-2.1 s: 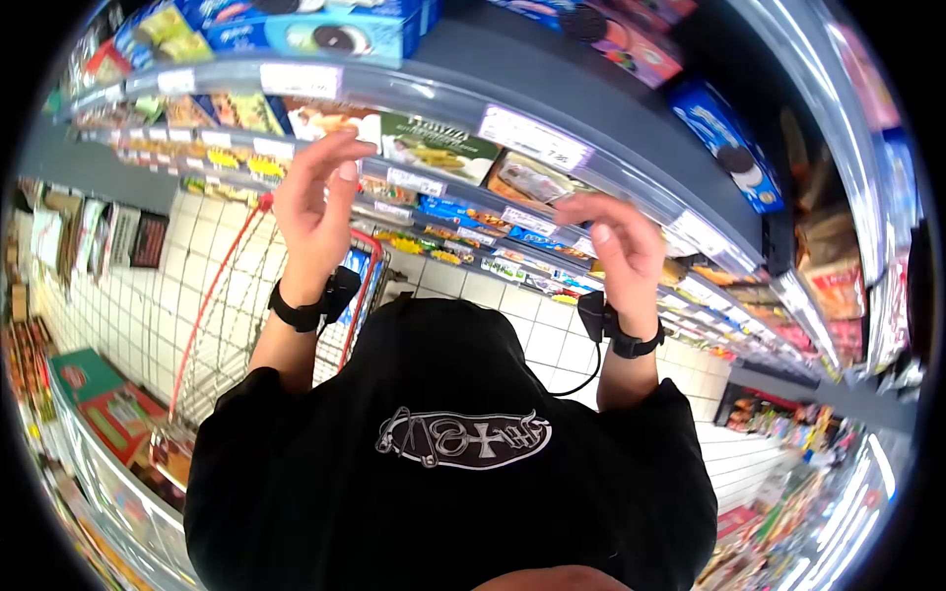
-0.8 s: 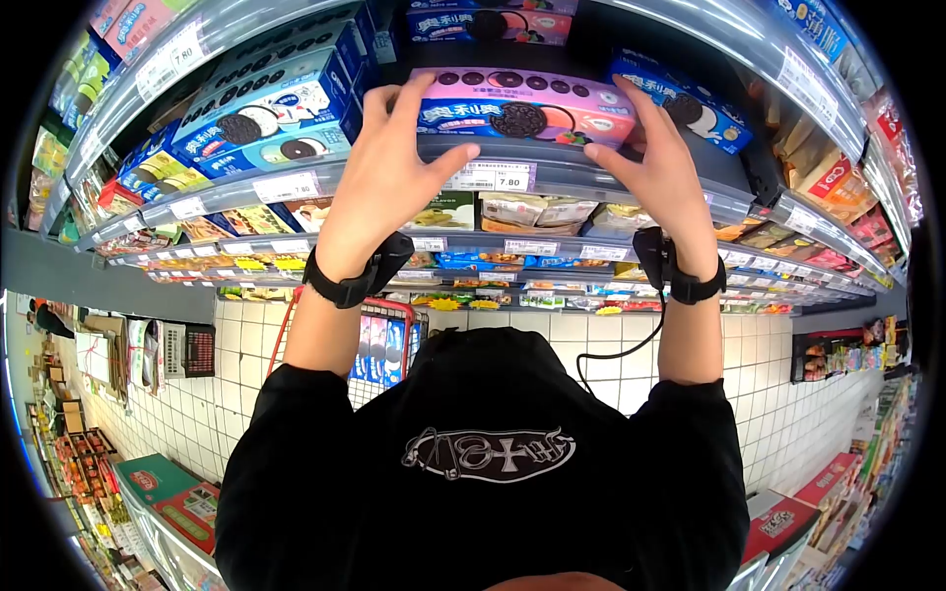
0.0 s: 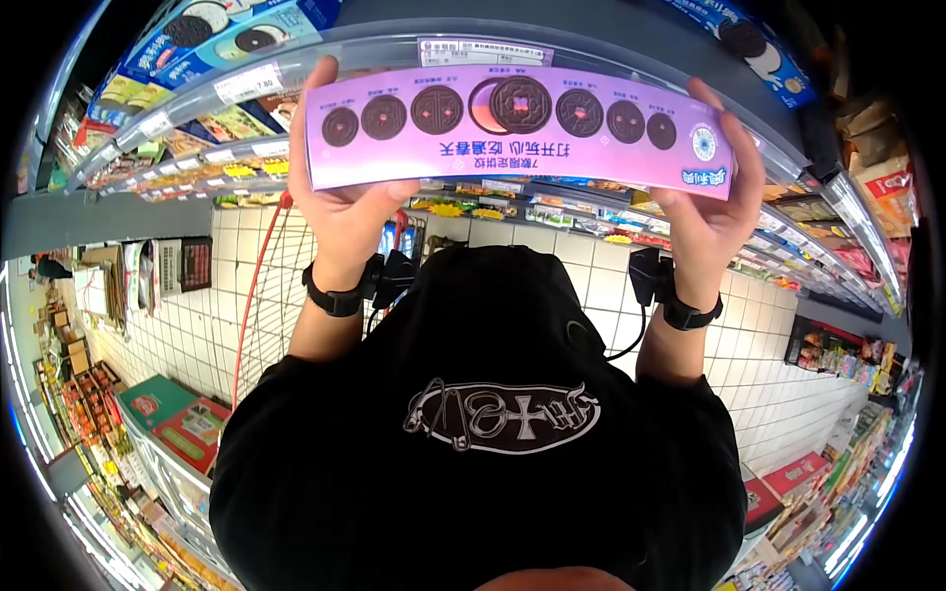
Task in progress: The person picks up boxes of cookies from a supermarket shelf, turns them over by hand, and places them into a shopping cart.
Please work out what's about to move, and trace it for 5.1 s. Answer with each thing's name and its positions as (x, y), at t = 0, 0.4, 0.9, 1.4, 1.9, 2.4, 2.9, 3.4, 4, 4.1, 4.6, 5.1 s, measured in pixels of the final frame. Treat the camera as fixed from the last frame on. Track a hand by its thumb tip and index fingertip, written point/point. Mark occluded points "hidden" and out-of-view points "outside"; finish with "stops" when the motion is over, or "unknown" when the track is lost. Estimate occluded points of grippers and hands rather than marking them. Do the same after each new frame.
pink and blue Oreo cookie box: (517, 126) (528, 156) (534, 191) (557, 198) (560, 237) (561, 247) (523, 197) (445, 184) (368, 214) (365, 209) (417, 192) (404, 201)
left hand: (412, 180)/(323, 66) (395, 166)/(404, 116) (433, 204)/(441, 170) (469, 200)/(496, 171) (505, 235)/(520, 194) (419, 226)/(465, 168) (398, 223)/(383, 159) (360, 229)/(317, 150) (292, 253)/(290, 186) (291, 254)/(288, 184) (327, 249)/(300, 189) (325, 254)/(284, 207)
right hand: (639, 197)/(719, 109) (612, 212)/(630, 126) (645, 184)/(618, 148) (653, 218)/(638, 170) (613, 253)/(621, 157) (626, 218)/(632, 164) (601, 209)/(648, 133) (559, 199)/(615, 118) (471, 232)/(537, 143) (463, 232)/(520, 135) (526, 203)/(558, 110) (510, 202)/(537, 108)

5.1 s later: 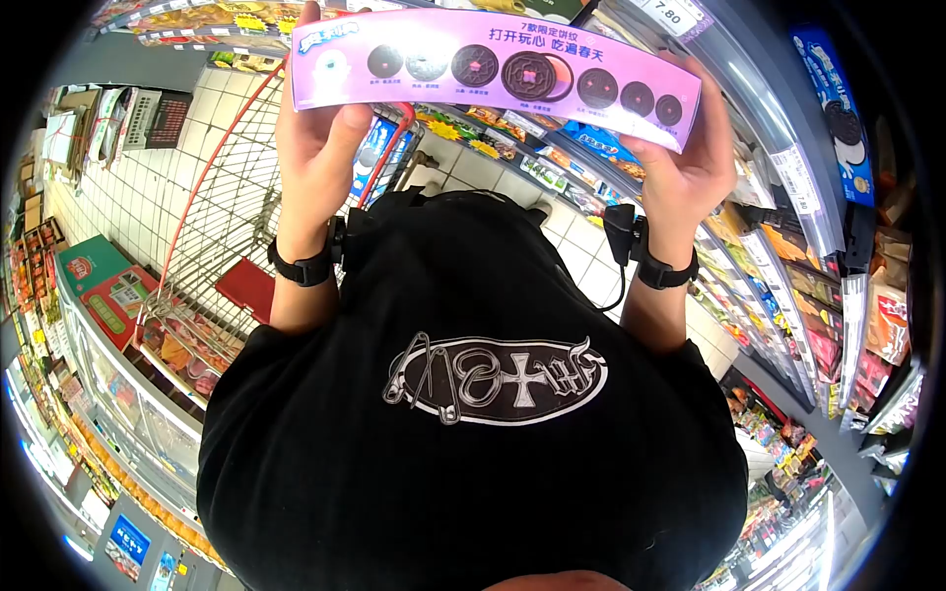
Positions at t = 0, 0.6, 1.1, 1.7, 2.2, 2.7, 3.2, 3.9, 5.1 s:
pink and blue Oreo cookie box: (500, 66) (483, 80) (457, 117) (471, 102) (464, 80) (474, 78) (478, 75) (462, 65) (454, 66)
left hand: (353, 94)/(318, 26) (352, 107)/(300, 18) (292, 154)/(252, 56) (316, 156)/(295, 46) (329, 85)/(324, 34) (328, 103)/(336, 46) (320, 76)/(343, 38) (316, 124)/(290, 34) (297, 113)/(296, 56)
right hand: (613, 131)/(688, 59) (597, 151)/(679, 72) (601, 194)/(683, 92) (610, 186)/(685, 87) (589, 133)/(659, 45) (594, 113)/(682, 47) (589, 129)/(678, 50) (584, 117)/(673, 39) (580, 107)/(642, 35)

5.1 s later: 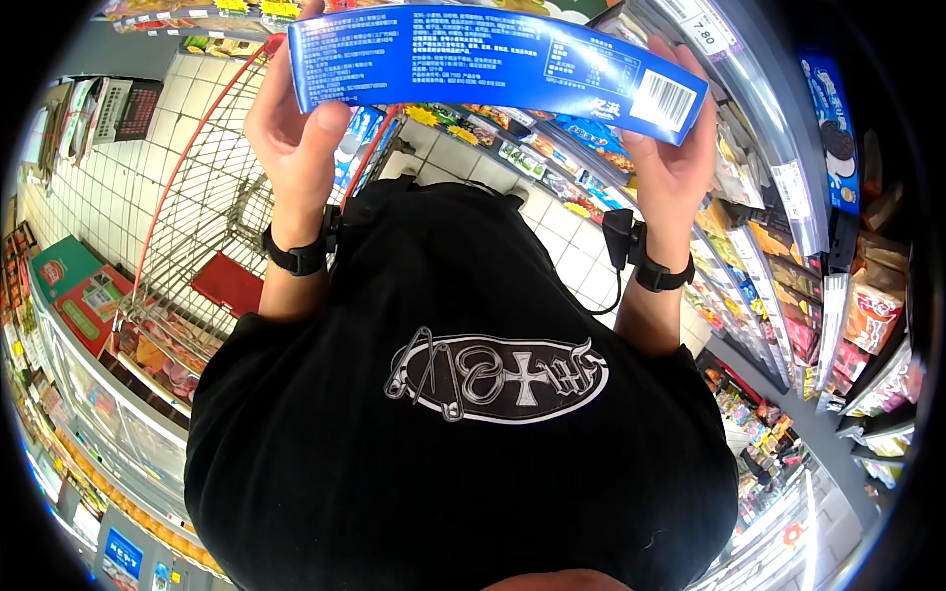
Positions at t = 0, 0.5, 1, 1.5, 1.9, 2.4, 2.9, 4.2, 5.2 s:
pink and blue Oreo cookie box: (503, 59) (505, 59) (505, 78) (533, 85) (548, 99) (503, 144) (488, 112) (396, 138) (531, 201)
left hand: (314, 95)/(313, 30) (320, 140)/(310, 36) (327, 87)/(323, 36) (390, 73)/(398, 30) (431, 101)/(421, 47) (487, 180)/(515, 59) (504, 150)/(483, 46) (422, 166)/(378, 88) (572, 249)/(544, 181)
right hand: (618, 115)/(683, 53) (616, 118)/(700, 53) (657, 129)/(661, 57) (633, 140)/(684, 62) (567, 153)/(630, 66) (514, 174)/(500, 91) (509, 171)/(504, 64) (423, 172)/(409, 84) (553, 181)/(540, 132)

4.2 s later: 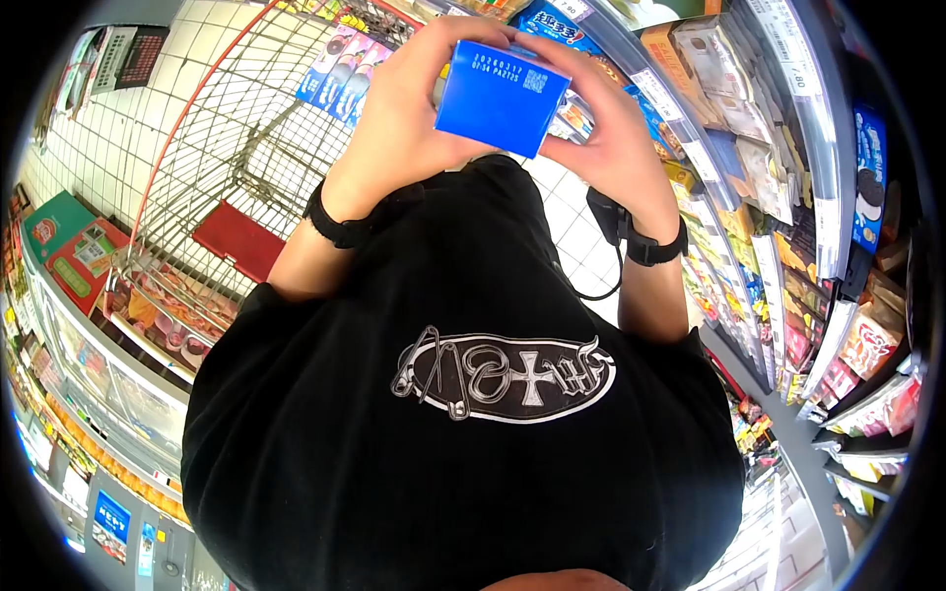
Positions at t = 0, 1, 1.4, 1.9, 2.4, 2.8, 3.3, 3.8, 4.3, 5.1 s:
pink and blue Oreo cookie box: (500, 98) (624, 192) (672, 215) (696, 203) (663, 201) (547, 130) (339, 89) (301, 78) (293, 58) (310, 57)
left hand: (521, 133)/(494, 38) (656, 245)/(665, 183) (691, 267)/(717, 218) (712, 264)/(732, 210) (688, 258)/(694, 203) (456, 132)/(450, 109) (299, 124)/(319, 121) (275, 101)/(287, 106) (275, 80)/(282, 88) (295, 78)/(299, 82)
right hand: (519, 139)/(527, 42) (626, 168)/(628, 120) (659, 181)/(667, 137) (688, 195)/(703, 148) (668, 181)/(678, 131) (631, 121)/(615, 76) (385, 34)/(380, 19) (312, 49)/(321, 27) (302, 35)/(317, 23) (318, 35)/(331, 18)

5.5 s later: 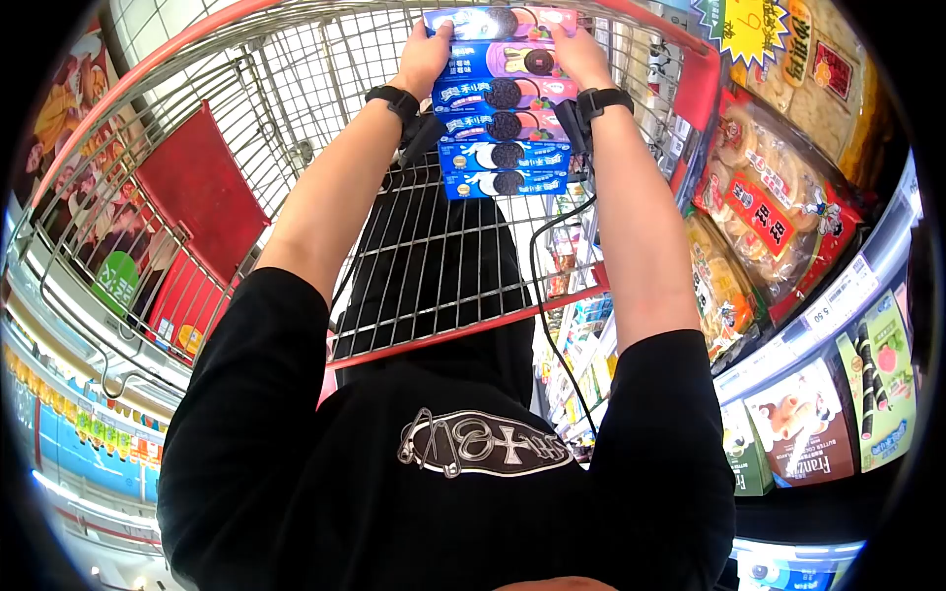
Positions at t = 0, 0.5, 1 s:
left hand: (451, 23)/(443, 22) (452, 27)/(447, 24) (464, 46)/(444, 46)
right hand: (550, 25)/(573, 31) (553, 24)/(565, 33) (607, 160)/(613, 128)

